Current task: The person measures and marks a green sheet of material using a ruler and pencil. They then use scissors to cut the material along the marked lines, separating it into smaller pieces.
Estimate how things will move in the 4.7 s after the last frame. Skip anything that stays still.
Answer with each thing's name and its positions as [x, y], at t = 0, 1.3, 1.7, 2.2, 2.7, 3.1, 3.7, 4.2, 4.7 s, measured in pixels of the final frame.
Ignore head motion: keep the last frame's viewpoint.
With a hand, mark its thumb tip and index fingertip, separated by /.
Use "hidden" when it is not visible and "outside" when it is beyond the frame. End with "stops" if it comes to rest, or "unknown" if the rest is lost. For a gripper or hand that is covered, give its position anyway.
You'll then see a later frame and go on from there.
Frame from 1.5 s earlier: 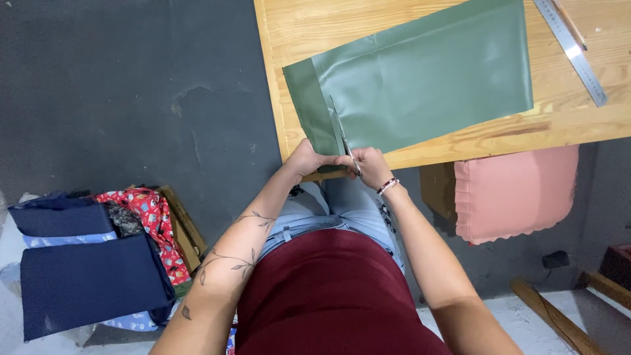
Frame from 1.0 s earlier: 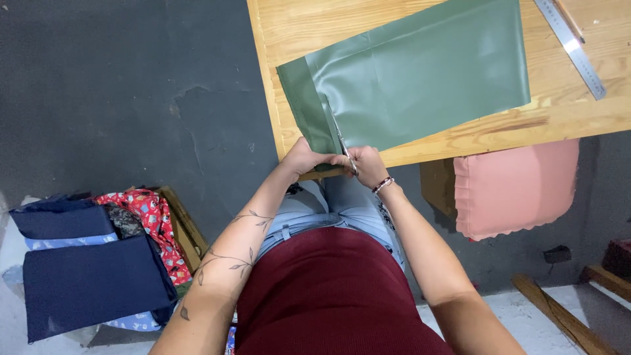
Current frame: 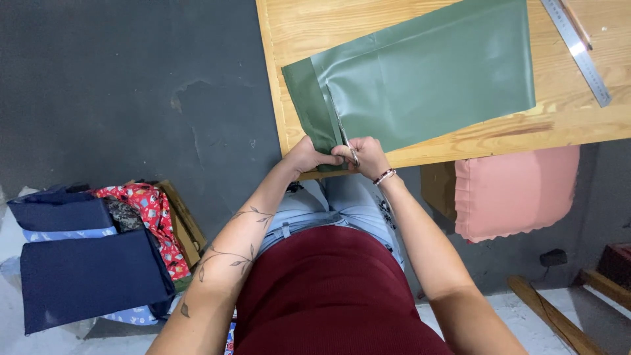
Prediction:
metal scissors: [342, 131] [339, 116] [342, 117] [343, 118] [337, 116] [338, 119] [336, 120] [330, 108] [330, 110]
narrow green strip: [308, 108] [316, 127] [316, 120] [315, 120] [311, 124] stops
left hand: [343, 161]/[340, 138] [308, 104]/[302, 102] [331, 63]/[338, 49] [316, 70]/[311, 58] [310, 73]/[298, 57] [308, 75]/[294, 58] [308, 76]/[286, 58] stops
right hand: [331, 150]/[347, 164] [331, 134]/[344, 150] [338, 139]/[349, 152] [338, 140]/[349, 152] [332, 138]/[345, 152] [330, 141]/[347, 154] [328, 141]/[347, 155] [322, 130]/[338, 144] [320, 132]/[345, 144]

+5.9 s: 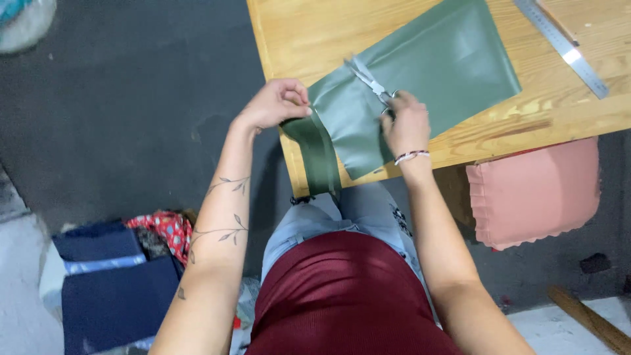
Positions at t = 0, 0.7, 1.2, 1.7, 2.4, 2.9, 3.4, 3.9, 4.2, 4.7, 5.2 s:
metal scissors: [376, 87] hidden hidden hidden [389, 83] stops
narrow green strip: [317, 153] [523, 64] outside hidden hidden hidden hidden hidden hidden hidden hidden
left hand: [310, 112]/[307, 100] [517, 29]/[514, 8] [509, 99]/[499, 94] [511, 88]/[501, 75] [457, 96]/[457, 95] [337, 133]/[328, 131] [349, 141]/[329, 133] [346, 136]/[328, 128] [335, 112]/[310, 114] [335, 108]/[328, 104] [323, 90]/[313, 88]
right hand: [378, 118]/[385, 99] [549, 58]/[545, 68] outside outside [509, 62]/[506, 61] [407, 101]/[407, 95] [344, 135]/[338, 131] [335, 109]/[336, 114] [330, 97]/[331, 94] [325, 102]/[322, 100] [334, 67]/[337, 70]

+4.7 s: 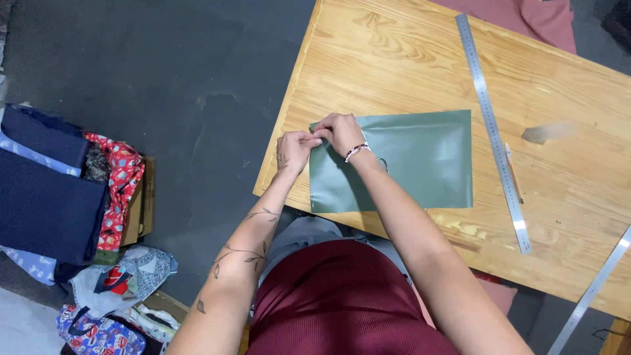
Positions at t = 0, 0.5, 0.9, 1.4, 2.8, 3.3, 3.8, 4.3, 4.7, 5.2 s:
large green sheet: [392, 161] [391, 159] [390, 158] [392, 156] [389, 160] [389, 160] [389, 160] [399, 161] [375, 140] [435, 105]
metal scissors: [370, 148] [370, 148] [370, 148] [370, 148] [370, 148] [377, 140] [486, 166] [497, 189] [481, 181] [461, 176]
left hand: [319, 142]/[316, 136] [319, 124]/[313, 118] [313, 190]/[307, 185] [313, 185]/[312, 176] [435, 156]/[433, 146] [375, 150]/[364, 134] [477, 170]/[477, 165] [435, 166]/[439, 116] [394, 118]/[376, 108] [407, 31]/[409, 38]
right hand: [315, 133]/[313, 130] [336, 112]/[337, 115] [318, 179]/[319, 177] [315, 173]/[316, 172] [588, 124]/[591, 126] [577, 129]/[584, 125] [474, 184]/[482, 166] [485, 190]/[481, 199] [468, 186]/[466, 196] [435, 181]/[444, 192]

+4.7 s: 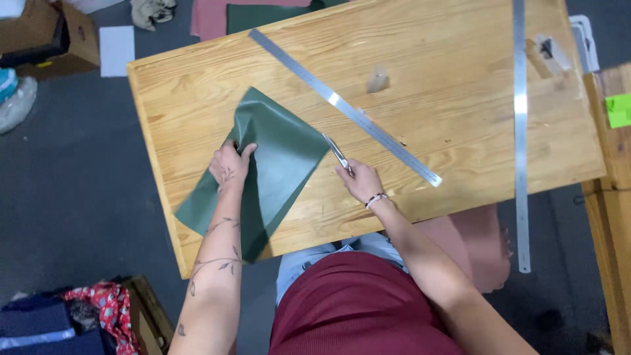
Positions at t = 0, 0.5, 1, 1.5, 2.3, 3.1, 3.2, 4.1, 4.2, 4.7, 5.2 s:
large green sheet: [258, 170] [255, 128] [246, 130] [248, 148] [275, 182] [285, 200] [285, 203] [288, 213] stops
metal scissors: [341, 159] [324, 166] [296, 180] [295, 179] [317, 204] [312, 268] [320, 268] [318, 279] stops
left hand: [255, 147]/[236, 147] [176, 98]/[191, 96] [237, 149]/[218, 128] [240, 222]/[210, 199] [285, 248]/[285, 250] [300, 257]/[299, 260] stops
right hand: [337, 168]/[345, 175] [309, 181]/[325, 183] [284, 210]/[305, 196] [298, 193]/[300, 179] [330, 220]/[331, 216] [323, 282]/[320, 284] [319, 288]/[313, 280] [308, 295]/[323, 305] stops

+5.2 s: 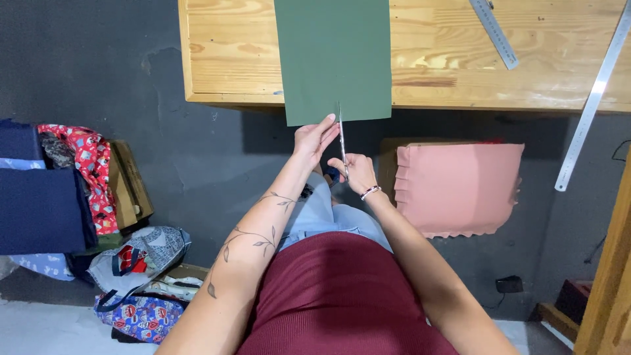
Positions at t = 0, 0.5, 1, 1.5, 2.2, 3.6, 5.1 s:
large green sheet: [334, 54] [333, 53] [335, 56] [335, 59] [337, 57] [339, 46] [335, 36]
metal scissors: [342, 141] [341, 135] [342, 131] [341, 128] [344, 123] [347, 116] [344, 94]
left hand: [335, 114]/[330, 122] [335, 116]/[331, 126] [335, 120]/[333, 129] [337, 124]/[335, 134] [337, 136]/[334, 146] [320, 66]/[307, 31] [314, 61]/[304, 29]
right hand: [327, 158]/[342, 175] [326, 150]/[339, 170] [324, 147]/[340, 166] [327, 144]/[340, 163] [330, 137]/[342, 159] [333, 132]/[350, 152] [329, 113]/[350, 129]

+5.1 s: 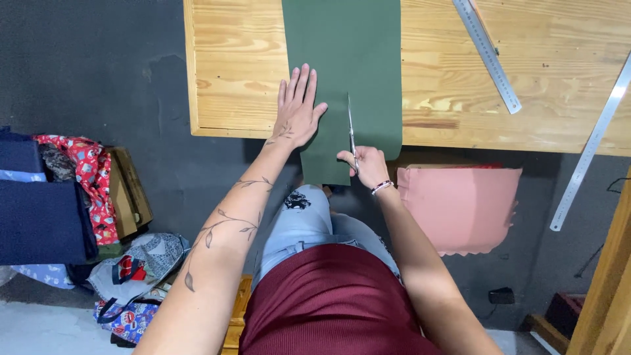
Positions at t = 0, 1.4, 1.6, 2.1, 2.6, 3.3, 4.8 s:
large green sheet: [345, 79] [346, 47] [346, 44] [345, 40] [345, 29] [344, 23] [342, 4]
metal scissors: [352, 135] [351, 110] [350, 108] [350, 99] [351, 93] [349, 84] [348, 58]
left hand: [324, 103]/[314, 71] [315, 29]/[321, 20] [314, 23]/[317, 22] [312, 20]/[316, 18] [311, 24]/outside stops
right hand: [336, 153]/[356, 169] [336, 130]/[352, 151] [335, 128]/[351, 150] [335, 117]/[348, 139] [335, 111]/[351, 135] [332, 100]/[350, 120] [332, 74]/[347, 100]

